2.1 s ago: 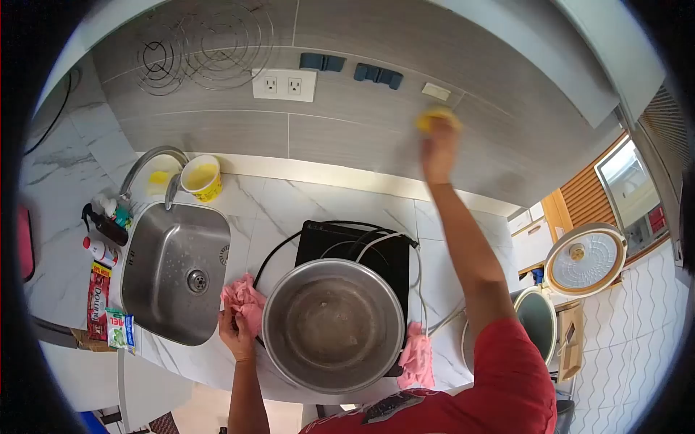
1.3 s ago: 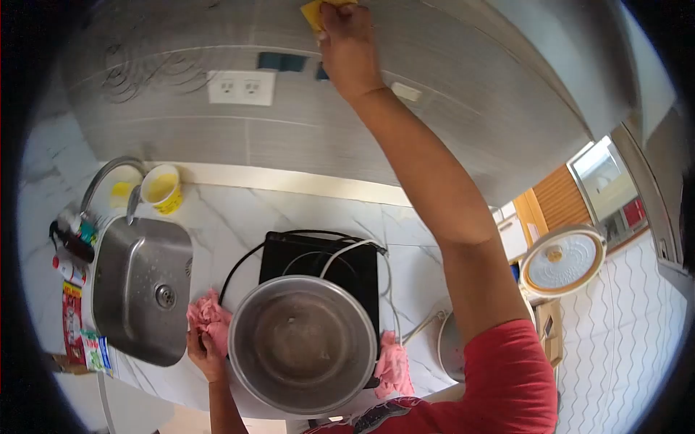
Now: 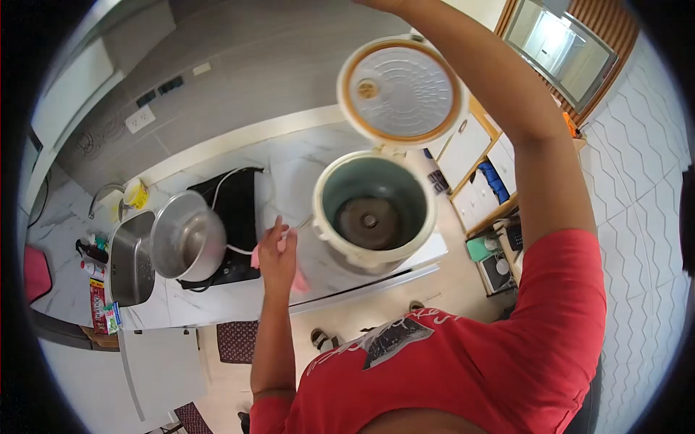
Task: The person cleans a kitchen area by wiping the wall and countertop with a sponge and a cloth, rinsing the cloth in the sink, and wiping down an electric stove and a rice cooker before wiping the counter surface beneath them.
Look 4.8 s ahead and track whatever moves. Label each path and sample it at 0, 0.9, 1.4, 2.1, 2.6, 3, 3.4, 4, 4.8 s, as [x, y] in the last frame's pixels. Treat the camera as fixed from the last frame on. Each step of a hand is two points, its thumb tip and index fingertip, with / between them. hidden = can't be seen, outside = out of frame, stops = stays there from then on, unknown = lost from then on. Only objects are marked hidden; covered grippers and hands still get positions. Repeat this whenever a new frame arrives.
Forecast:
yellow sponge: hidden outside outside outside [236, 14] [353, 30] [303, 36] [225, 84] [286, 118]
white rice cooker lid: [401, 91] [401, 91] [401, 91] [362, 168] [344, 217] [352, 216] stops

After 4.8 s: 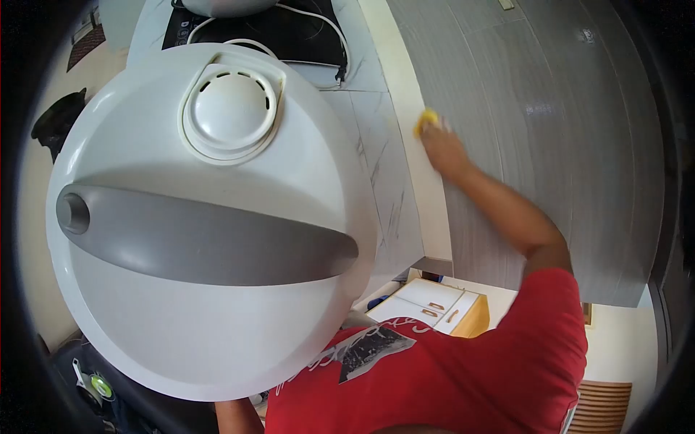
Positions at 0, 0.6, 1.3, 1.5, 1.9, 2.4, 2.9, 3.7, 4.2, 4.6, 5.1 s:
yellow sponge: [427, 123] [437, 161] [431, 142] [440, 213] [448, 233] [415, 219] [410, 199] [371, 54] [367, 106] [333, 107] [280, 89]
left hand: [196, 327]/[188, 317] [191, 324]/[183, 315] [178, 308]/[169, 300] [182, 310]/[178, 302] [182, 308]/[167, 297] [191, 306]/[186, 297] [195, 314]/[192, 310] [209, 315]/[207, 313] [199, 328]/[197, 324] [182, 320]/[180, 315] [182, 318]/[185, 306]
right hand: [428, 130]/[426, 118] [438, 170]/[439, 167] [434, 169]/[436, 166] [442, 221]/[443, 216] [447, 247]/[449, 243] [401, 228]/[411, 214] [397, 210]/[410, 195] [359, 61]/[365, 56] [367, 121]/[362, 111] [334, 123]/[328, 107] [288, 107]/[280, 94]

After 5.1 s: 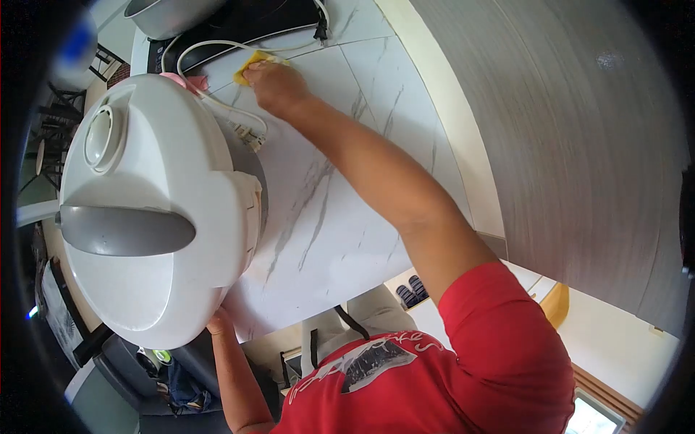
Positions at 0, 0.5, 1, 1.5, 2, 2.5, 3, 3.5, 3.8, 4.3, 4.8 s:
yellow sponge: [253, 67] [311, 64] [302, 150] [292, 265] [239, 281] [434, 196] [409, 75] [472, 184] [416, 41] [423, 51] [469, 130]
left hand: [193, 289]/[199, 280] [188, 288]/[196, 277] [188, 277]/[189, 271] [143, 265]/[152, 246] [170, 308]/[158, 286] [194, 313]/[173, 295] [198, 313]/[184, 297] [196, 317]/[191, 304] [215, 317]/[212, 308] [198, 317]/[194, 302] [113, 338]/[105, 324]
right hand: [266, 81]/[257, 71] [305, 83]/[297, 71] [316, 176]/[297, 154] [304, 278]/[295, 258] [245, 305]/[233, 285] [420, 219]/[423, 196] [415, 86]/[412, 79] [473, 181]/[473, 174] [416, 61]/[423, 61] [427, 84]/[429, 83] [475, 133]/[479, 127]

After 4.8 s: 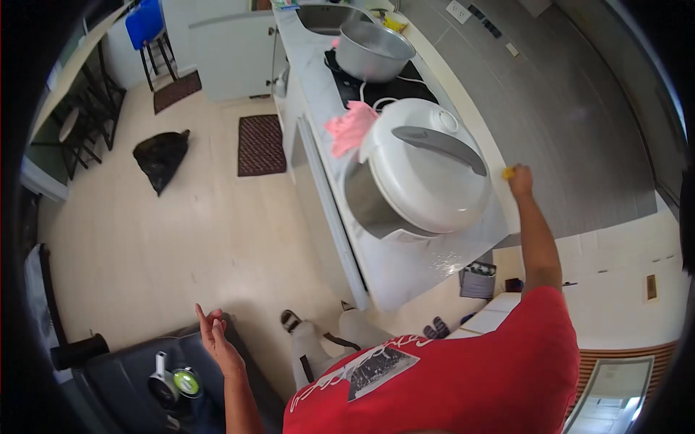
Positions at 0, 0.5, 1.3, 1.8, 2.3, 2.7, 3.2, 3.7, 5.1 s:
yellow sponge: [510, 174] [538, 136] [489, 165] [464, 108] [439, 78] [433, 69] [426, 59] [361, 30] [418, 56]
left hand: [217, 319]/[201, 302] [201, 138]/[198, 115] [301, 26]/[306, 17] [355, 24]/[362, 28] [338, 22]/[355, 23] [330, 2]/[336, 8] [375, 11]/[376, 13] stops
right hand: [514, 174]/[514, 172] [533, 140]/[545, 141] [489, 158]/[496, 168] [463, 111]/[468, 112] [443, 77]/[446, 82] [443, 88]/[447, 92] [424, 55]/[428, 60] [370, 29]/[370, 31] [414, 58]/[416, 60]

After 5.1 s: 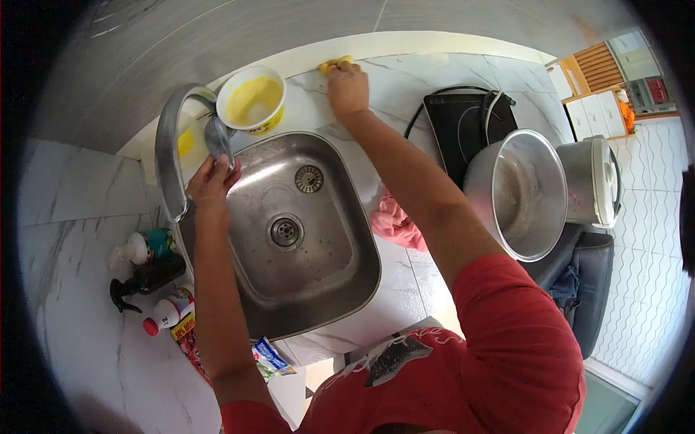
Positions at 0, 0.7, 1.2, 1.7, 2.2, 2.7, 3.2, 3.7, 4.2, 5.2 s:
yellow sponge: [336, 65] [382, 59] [363, 60] [399, 54] [407, 58] [389, 60] [369, 62] [253, 211] [266, 213] [250, 199]
left hand: [224, 155]/[226, 153] [217, 145]/[221, 146] [225, 151]/[227, 152] [227, 160]/[231, 157] [227, 160]/[228, 157] [228, 157]/[229, 153] [228, 155]/[229, 153] [231, 161]/[234, 162] [253, 197]/[256, 187] [226, 209]/[238, 204]
right hand: [345, 74]/[344, 70] [380, 65]/[376, 66] [356, 71]/[355, 70] [399, 59]/[401, 60] [394, 61]/[397, 64] [463, 52]/[465, 57] [375, 61]/[378, 66] [258, 191]/[248, 194] [265, 198]/[258, 199] [247, 216]/[243, 199]

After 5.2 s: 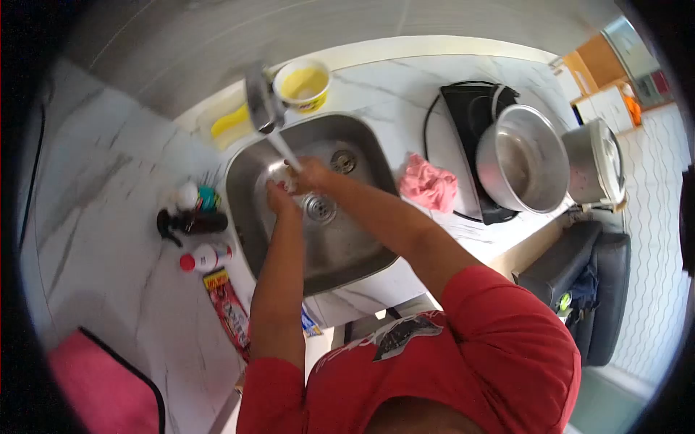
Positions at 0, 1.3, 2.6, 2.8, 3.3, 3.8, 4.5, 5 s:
yellow sponge: [292, 170] hidden [346, 221] [337, 231] [248, 285] [249, 288] [242, 294] [242, 294]
pink cloth: [428, 183] [428, 183] [428, 183] [428, 183] [382, 180] [288, 177] [304, 156] [306, 175]
left hand: [270, 178]/[280, 177] [281, 170]/[295, 168] [341, 223]/[334, 198] [326, 227]/[320, 204] [238, 291]/[237, 272] [238, 285]/[229, 273] [300, 157]/[306, 149] [287, 159]/[296, 155]
right hand: [289, 184]/[285, 170] [291, 160]/[293, 167] [339, 185]/[323, 212] [347, 195]/[336, 201] [378, 170]/[375, 163] [283, 163]/[288, 159] [302, 125]/[303, 135] [305, 158]/[309, 161]

